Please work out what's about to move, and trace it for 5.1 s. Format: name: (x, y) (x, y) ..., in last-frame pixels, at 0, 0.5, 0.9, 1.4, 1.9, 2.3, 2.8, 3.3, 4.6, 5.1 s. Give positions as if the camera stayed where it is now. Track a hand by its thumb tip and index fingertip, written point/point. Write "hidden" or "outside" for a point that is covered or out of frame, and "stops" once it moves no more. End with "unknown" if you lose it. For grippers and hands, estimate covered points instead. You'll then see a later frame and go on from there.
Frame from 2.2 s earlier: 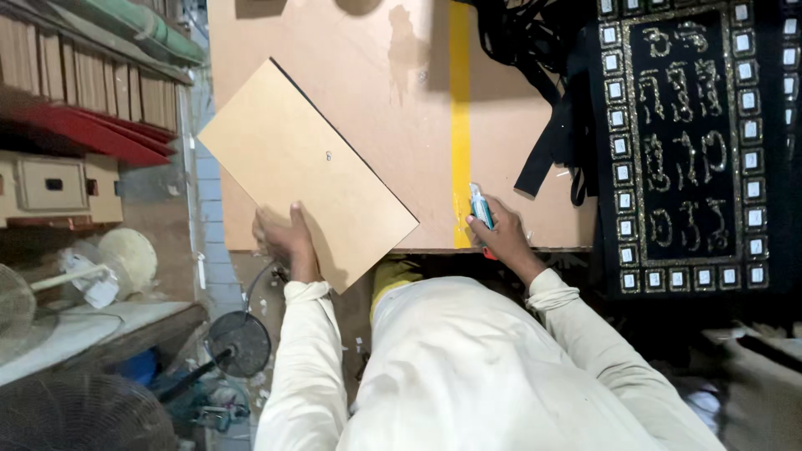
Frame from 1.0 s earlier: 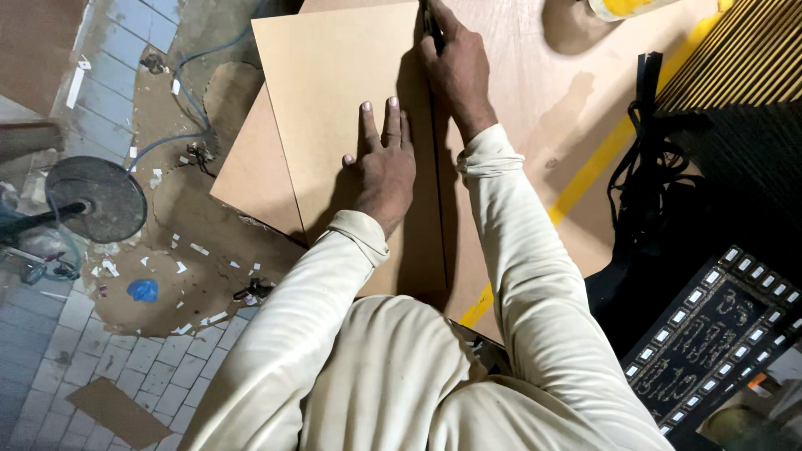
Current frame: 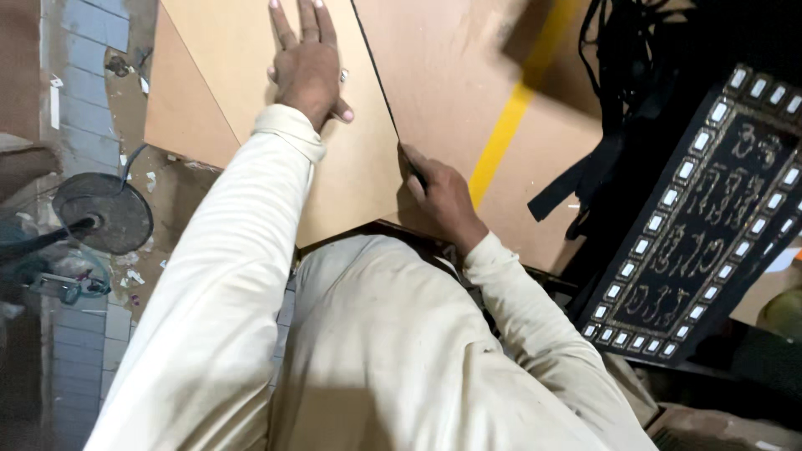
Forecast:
teal and red utility knife: (414, 169) (458, 257) (526, 236) (532, 235) (544, 235) (552, 231) (542, 228) (532, 225) (480, 83) (480, 81)
black calligraphy panel with tan backing: (282, 88) (318, 101) (316, 163) hidden hidden hidden hidden hidden hidden hidden
black calligraphy panel with tan backing: (699, 225) (699, 225) (699, 225) (699, 225) (699, 225) (678, 220) (788, 271) outside (289, 88) (288, 90)
left hand: (344, 124)/(311, 3) (343, 117)/(238, 80) (286, 227)/(273, 206) (408, 205)/(436, 162) outside (598, 349)/(672, 329) (713, 384)/(798, 394) (52, 65)/(81, 26) (417, 109)/(451, 58) (421, 106)/(453, 59)
right hand: (410, 180)/(405, 145) (453, 259)/(449, 233) (527, 226)/(528, 211) (530, 233)/(533, 219) (541, 236)/(542, 225) (547, 229)/(553, 218) (545, 225)/(547, 215) (533, 216)/(535, 203) (473, 87)/(489, 59) (473, 85)/(489, 54)

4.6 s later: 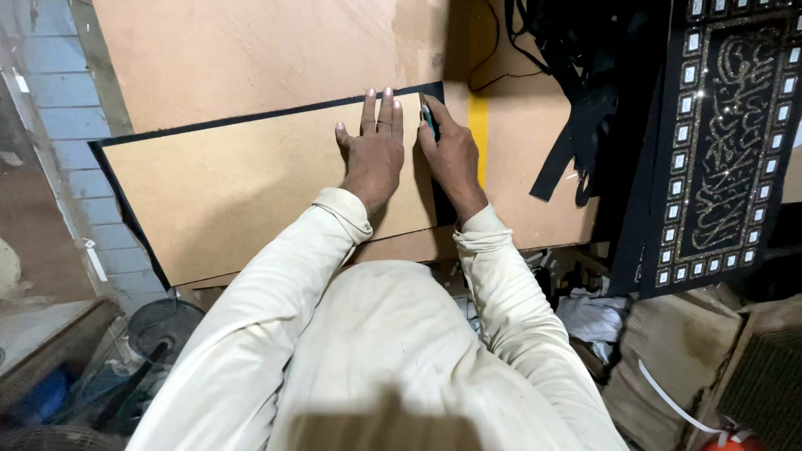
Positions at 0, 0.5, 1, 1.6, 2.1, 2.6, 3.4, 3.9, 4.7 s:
teal and red utility knife: (427, 118) (426, 116) (446, 250) (531, 219) (512, 220) (509, 221) (473, 202) (240, 39) (265, 72)
black calligraphy panel with tan backing: (269, 185) (269, 187) (271, 179) (296, 173) (291, 241) (203, 168) (280, 173) (278, 176) (271, 176)
wide black fabric strip: hidden hidden (440, 153) (492, 93) (450, 84) outside hidden hidden hidden
left hand: (384, 159)/(393, 105) (385, 155)/(395, 105) (381, 160)/(395, 101) (292, 140)/(251, 106) (239, 223)/(224, 227) (168, 266)/(183, 263) (338, 209)/(285, 134) (316, 191)/(281, 132) (314, 200)/(279, 137)
right hand: (423, 124)/(426, 94) (422, 123)/(424, 91) (441, 252)/(442, 226) (527, 217)/(544, 199) (512, 212)/(514, 198) (505, 215)/(502, 199) (467, 205)/(464, 178) (228, 46)/outside (263, 81)/(235, 46)

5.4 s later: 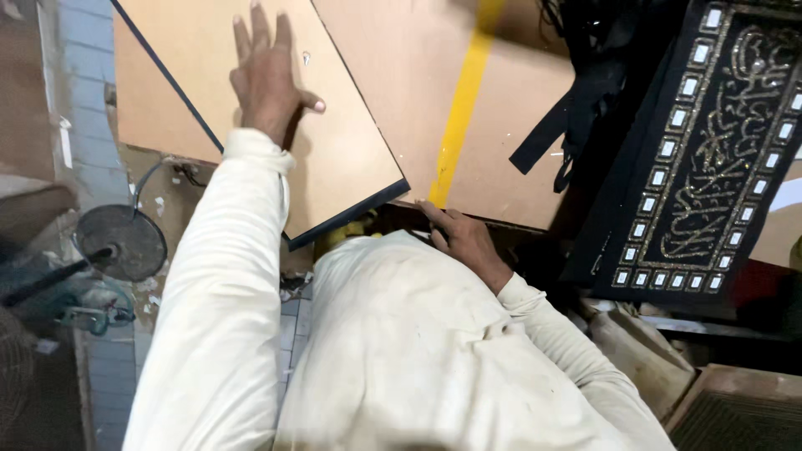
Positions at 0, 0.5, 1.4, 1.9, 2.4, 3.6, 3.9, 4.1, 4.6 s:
teal and red utility knife: (435, 225) (482, 186) (425, 127) (317, 95) (502, 128) outside outside outside (341, 149)
black calligraphy panel with tan backing: (263, 81) (262, 140) outside outside (176, 17) (153, 8) (148, 5) (152, 5) (173, 13)
thin black fabric strip: hidden (391, 15) (391, 15) outside (505, 63) stops
left hand: (319, 110)/(272, 15) (228, 241)/(221, 206) (44, 75)/(62, 35) (80, 45)/(82, 40) (277, 117)/(283, 145) (284, 56)/outside (282, 54)/outside (284, 57)/outside (286, 67)/outside
right hand: (436, 235)/(422, 201) (475, 184)/(479, 162) (391, 160)/(392, 112) (320, 103)/(318, 57) (486, 119)/(497, 115) outside outside outside (338, 146)/(343, 108)

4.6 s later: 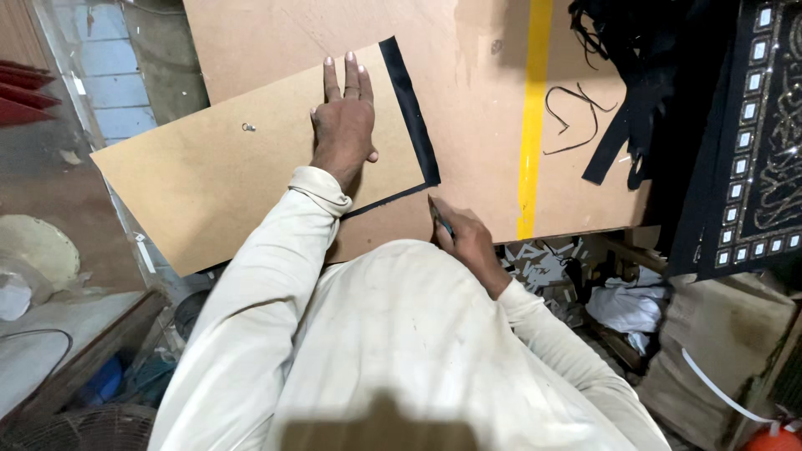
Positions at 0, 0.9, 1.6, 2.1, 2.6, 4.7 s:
teal and red utility knife: (442, 224) (563, 203) (607, 231) (584, 210) (524, 145) (523, 242)
black calligraphy panel with tan backing: (269, 157) (308, 223) (415, 151) (333, 162) (337, 166) hidden
wide black fabric strip: (411, 110) hidden (497, 208) (500, 200) (520, 188) (520, 188)
left hand: (364, 163)/(359, 66) (255, 204)/(219, 195) (337, 324)/(318, 255) (278, 207)/(294, 206) (387, 172)/(326, 121) unknown
right hand: (438, 222)/(434, 190) (551, 200)/(561, 191) (574, 270)/(593, 214) (571, 227)/(580, 209) (517, 156)/(518, 143) (524, 248)/(513, 222)

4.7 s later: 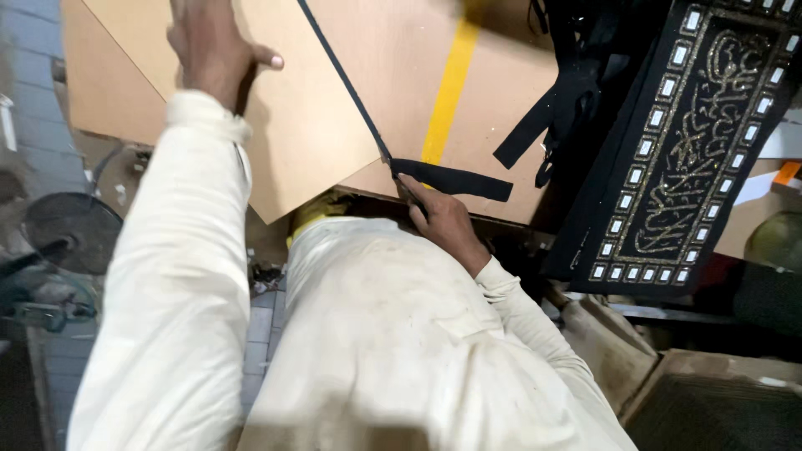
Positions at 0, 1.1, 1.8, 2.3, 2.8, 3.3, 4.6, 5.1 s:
teal and red utility knife: (411, 198) (478, 277) (491, 336) (568, 353) (637, 356) (602, 303) outside outside
black calligraphy panel with tan backing: (695, 144) (695, 144) (695, 144) (674, 157) (669, 162) outside (186, 14) (190, 11)
right hand: (411, 207)/(406, 171) (472, 269)/(480, 272) (488, 327)/(490, 332) (565, 340)/(568, 342) (638, 332)/(650, 329) (599, 276)/(610, 266) outside (368, 9)/outside

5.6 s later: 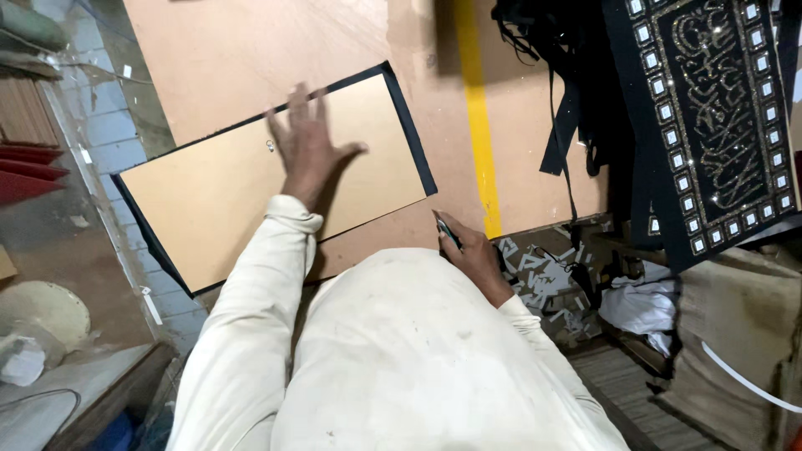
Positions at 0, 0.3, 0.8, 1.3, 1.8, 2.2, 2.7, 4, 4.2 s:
teal and red utility knife: (447, 231) (477, 220) (499, 193) (498, 197) (497, 201) (486, 189) (272, 70) (473, 233) (497, 243)
black calligraphy panel with tan backing: (276, 175) (299, 183) (334, 241) (367, 231) (311, 196) (299, 186) (288, 185) (313, 195) (310, 194)
black fabric strip: (411, 128) (408, 131) (347, 42) (376, 32) hidden hidden hidden hidden hidden
left hand: (357, 153)/(311, 93) (246, 170)/(217, 164) (276, 244)/(244, 253) (308, 313)/(299, 309) (310, 233)/(276, 244) (372, 206)/(313, 154) (366, 202)/(313, 151) (376, 204)/(312, 147) (377, 201)/(312, 165)
right hand: (443, 235)/(442, 210) (470, 218)/(477, 195) (495, 182)/(492, 159) (492, 193)/(485, 172) (491, 196)/(482, 174) (479, 187)/(470, 167) (269, 79)/(249, 45) (480, 240)/(458, 217) (498, 250)/(477, 229)

